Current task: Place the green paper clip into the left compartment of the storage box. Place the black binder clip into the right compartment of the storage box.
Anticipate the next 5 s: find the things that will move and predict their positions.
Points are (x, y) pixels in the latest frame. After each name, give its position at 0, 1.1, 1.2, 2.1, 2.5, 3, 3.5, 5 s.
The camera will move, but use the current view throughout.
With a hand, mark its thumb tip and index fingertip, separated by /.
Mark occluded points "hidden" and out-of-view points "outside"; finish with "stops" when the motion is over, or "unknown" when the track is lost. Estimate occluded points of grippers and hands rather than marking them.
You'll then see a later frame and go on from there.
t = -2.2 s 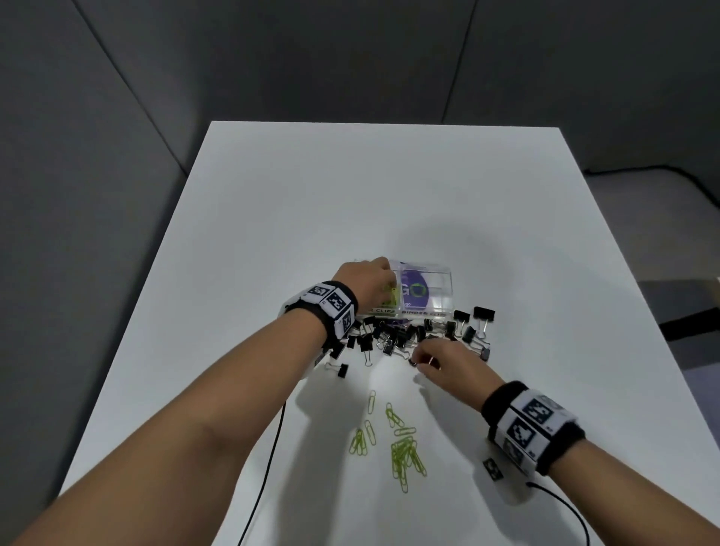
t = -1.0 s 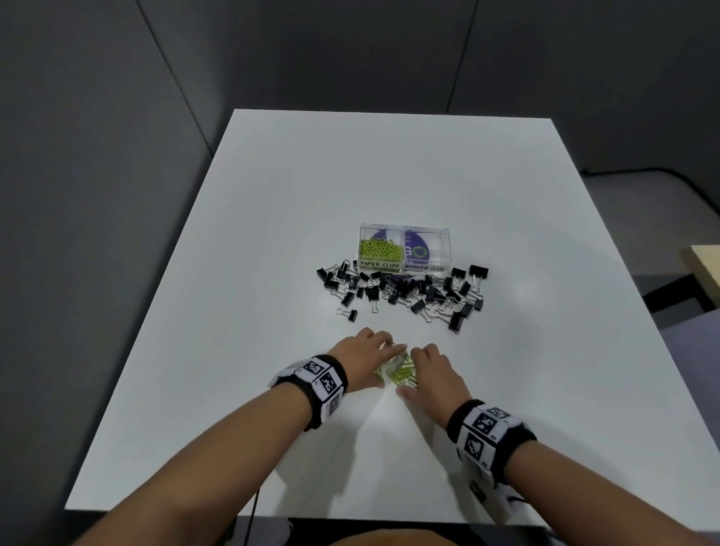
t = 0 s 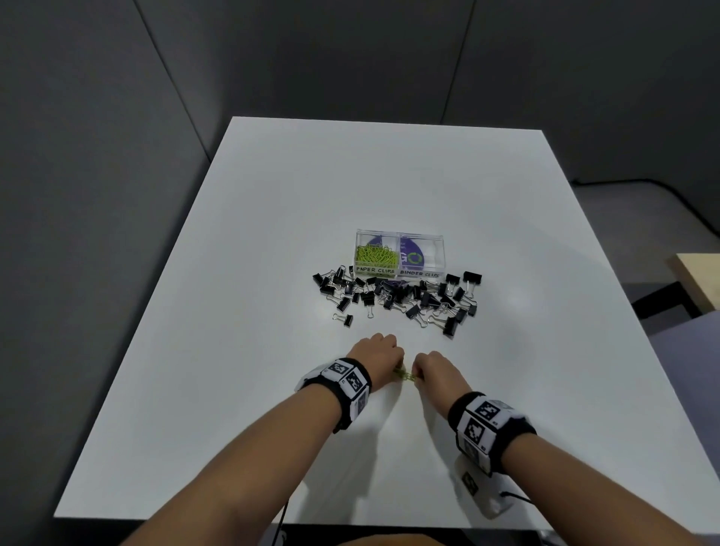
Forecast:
bunch of green paper clips: (405, 375) (372, 360) (373, 361) (373, 361) (373, 361) (373, 361) (373, 364) (372, 251)
left hand: (398, 366)/(394, 356) (364, 337)/(365, 339) (357, 337)/(358, 342) (341, 334)/(341, 348) (354, 339)/(326, 347) (373, 334)/(369, 337) (373, 338)/(368, 336) (368, 232)/(364, 239)
right hand: (424, 376)/(416, 377) (421, 346)/(414, 348) (425, 342)/(415, 345) (393, 357)/(397, 354) (404, 344)/(405, 353) (413, 326)/(424, 336) (419, 344)/(408, 348) (388, 241)/(388, 252)

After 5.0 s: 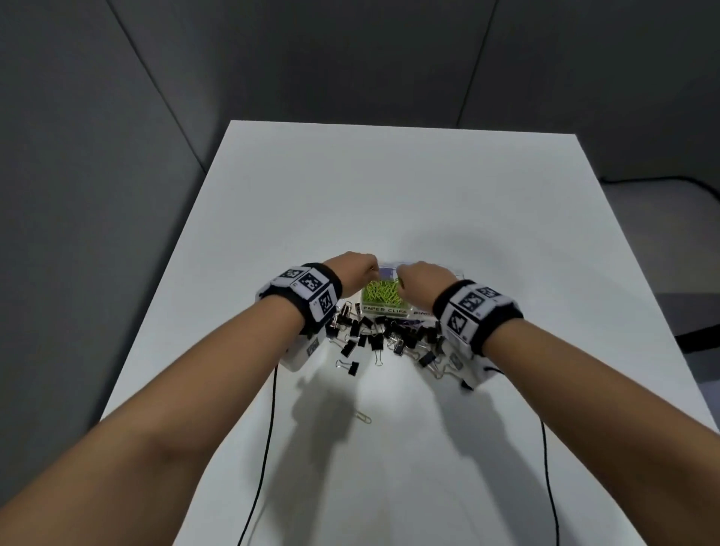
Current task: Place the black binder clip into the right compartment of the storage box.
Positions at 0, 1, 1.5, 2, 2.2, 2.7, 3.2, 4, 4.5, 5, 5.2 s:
bunch of black binder clips: hidden hidden hidden hidden hidden hidden hidden hidden (402, 346) (391, 327) (399, 292)
left hand: (378, 269)/(372, 274) (357, 336)/(346, 307) (371, 350)/(367, 330) (371, 346)/(371, 316) (378, 350)/(385, 317) (385, 356)/(383, 342) (394, 334)/(381, 347) (400, 348)/(406, 345) (397, 351)/(405, 348) (405, 331)/(409, 323) (411, 298)/(417, 281)
right hand: (401, 280)/(400, 293) (384, 401)/(376, 395) (402, 299)/(400, 299) (509, 312)/(504, 285) (479, 338)/(482, 317) (461, 360)/(456, 320) (454, 352)/(456, 321) (438, 370)/(433, 342) (438, 367)/(433, 348) (448, 323)/(442, 320) (457, 277)/(445, 274)

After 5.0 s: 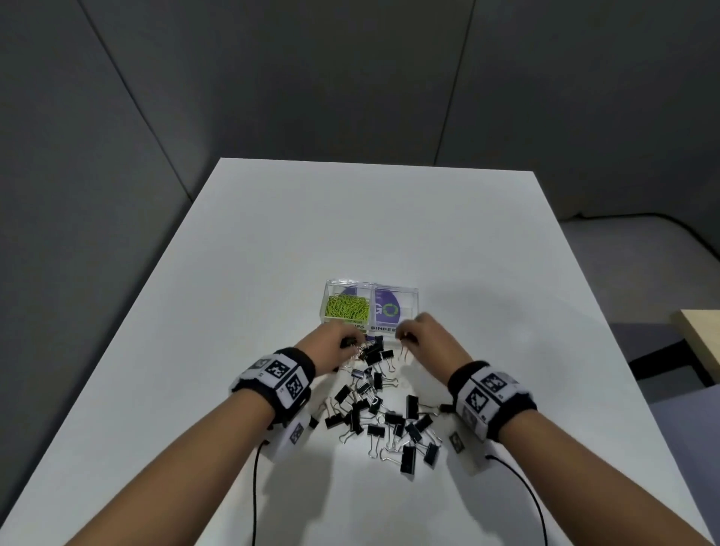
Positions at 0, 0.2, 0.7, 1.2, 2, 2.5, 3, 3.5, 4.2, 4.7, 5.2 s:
bunch of black binder clips: (349, 342) (356, 308) (401, 301) (380, 314) (380, 314) (380, 314) (380, 314) (380, 314) hidden hidden hidden
bunch of black binder clips: hidden hidden hidden hidden hidden (371, 414) (369, 398) (361, 388) (360, 308) (388, 311) (381, 312)
left hand: (358, 344)/(364, 337) (364, 312)/(371, 297) (408, 302)/(415, 287) (338, 414)/(343, 362) (375, 422)/(365, 385) (371, 443)/(375, 397) (376, 409)/(371, 391) (366, 391)/(366, 381) (364, 307)/(369, 300) (390, 297)/(396, 292) (360, 383)/(367, 347)
right hand: (399, 337)/(395, 335) (409, 293)/(399, 292) (429, 330)/(424, 313) (422, 470)/(425, 388) (407, 429)/(414, 400) (408, 421)/(419, 403) (405, 416)/(414, 401) (407, 410)/(417, 402) (396, 300)/(396, 292) (428, 341)/(420, 340) (392, 394)/(390, 359)

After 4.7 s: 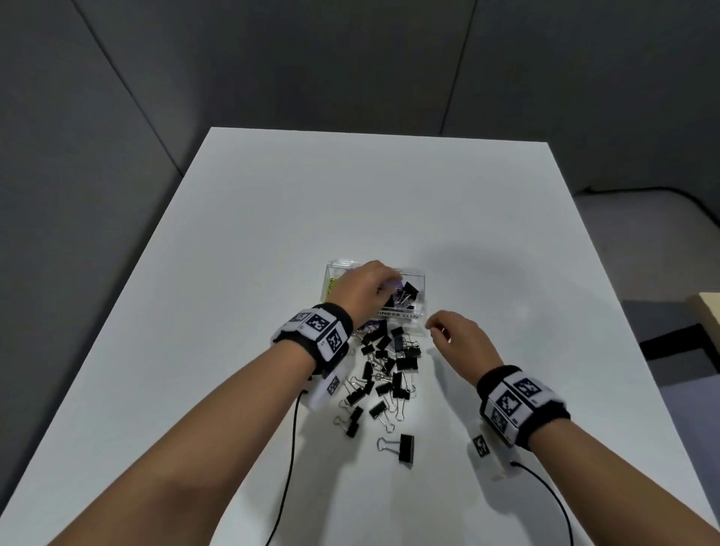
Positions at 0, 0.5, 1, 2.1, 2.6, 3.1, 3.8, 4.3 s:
left hand: (395, 281)/(401, 275) (363, 370)/(370, 332) (369, 393)/(381, 346) (349, 358)/(363, 350) (347, 300)/(360, 296) (392, 284)/(409, 267) (365, 354)/(378, 336) (364, 347)/(378, 333)
right hand: (435, 327)/(426, 326) (396, 381)/(395, 345) (395, 406)/(387, 350) (419, 363)/(407, 361) (402, 271)/(387, 265) (433, 341)/(421, 337) (414, 377)/(415, 372) (412, 388)/(419, 363)

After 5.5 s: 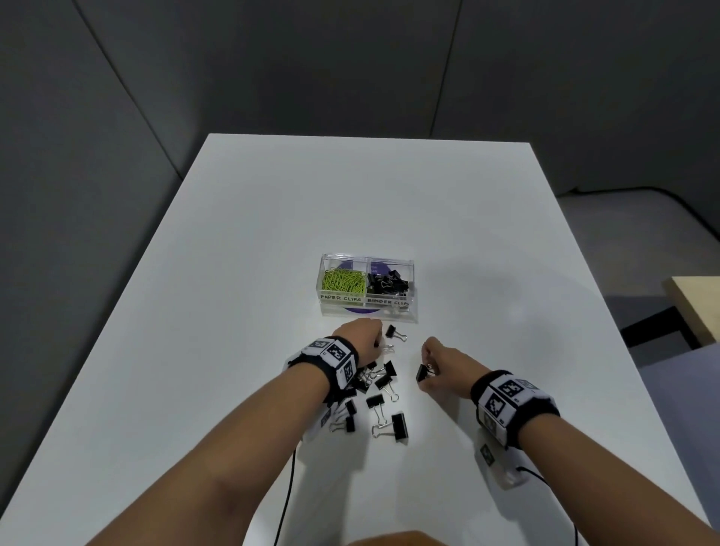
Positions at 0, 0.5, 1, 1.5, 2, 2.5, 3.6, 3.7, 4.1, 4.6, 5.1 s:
black binder clip: (395, 373) (395, 373) (395, 373) (395, 373) (395, 373) (395, 373) (395, 373) (397, 386) (400, 389) (404, 375) hidden
left hand: (376, 343)/(374, 338) (341, 363)/(342, 354) (361, 363)/(364, 351) (353, 309)/(350, 315) (379, 265)/(379, 264) (390, 306)/(393, 307) (366, 347)/(371, 339) (366, 358)/(373, 347) (385, 375)/(376, 358) (359, 346)/(356, 338) (328, 371)/(331, 358)
right hand: (423, 383)/(430, 365) (408, 357)/(402, 350) (380, 392)/(390, 369) (402, 322)/(404, 317) (415, 276)/(410, 268) (395, 332)/(385, 315) (395, 383)/(386, 365) (396, 386)/(388, 372) (400, 389)/(396, 376) (406, 377)/(408, 375) (385, 356)/(391, 375)

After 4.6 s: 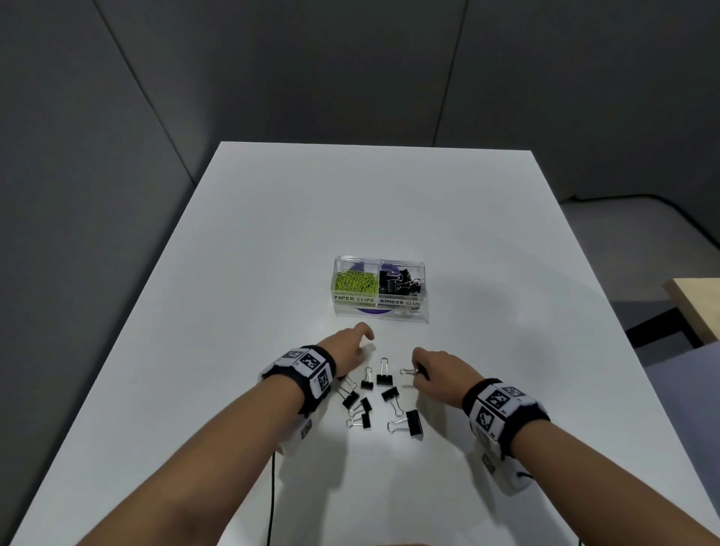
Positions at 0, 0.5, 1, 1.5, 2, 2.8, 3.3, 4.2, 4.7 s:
small black binder clip: (366, 420) (366, 420) (366, 420) (366, 420) (366, 420) (366, 420) (366, 420) (366, 420) (345, 441)
black binder clip: (350, 400) (350, 400) (350, 400) (350, 400) (350, 400) (353, 398) (363, 392) hidden hidden
left hand: (373, 345)/(369, 338) (343, 369)/(346, 357) (344, 380)/(341, 369) (355, 324)/(359, 324) (386, 263)/(393, 262) (359, 411)/(372, 376) (365, 395)/(366, 373) (380, 417)/(352, 417) (367, 429)/(350, 416)
right hand: (420, 374)/(422, 372) (398, 354)/(405, 373) (373, 376)/(387, 372) (401, 339)/(396, 335) (411, 276)/(403, 258) (408, 453)/(392, 386) (398, 411)/(399, 386) (432, 370)/(434, 388) (395, 400)/(394, 387)

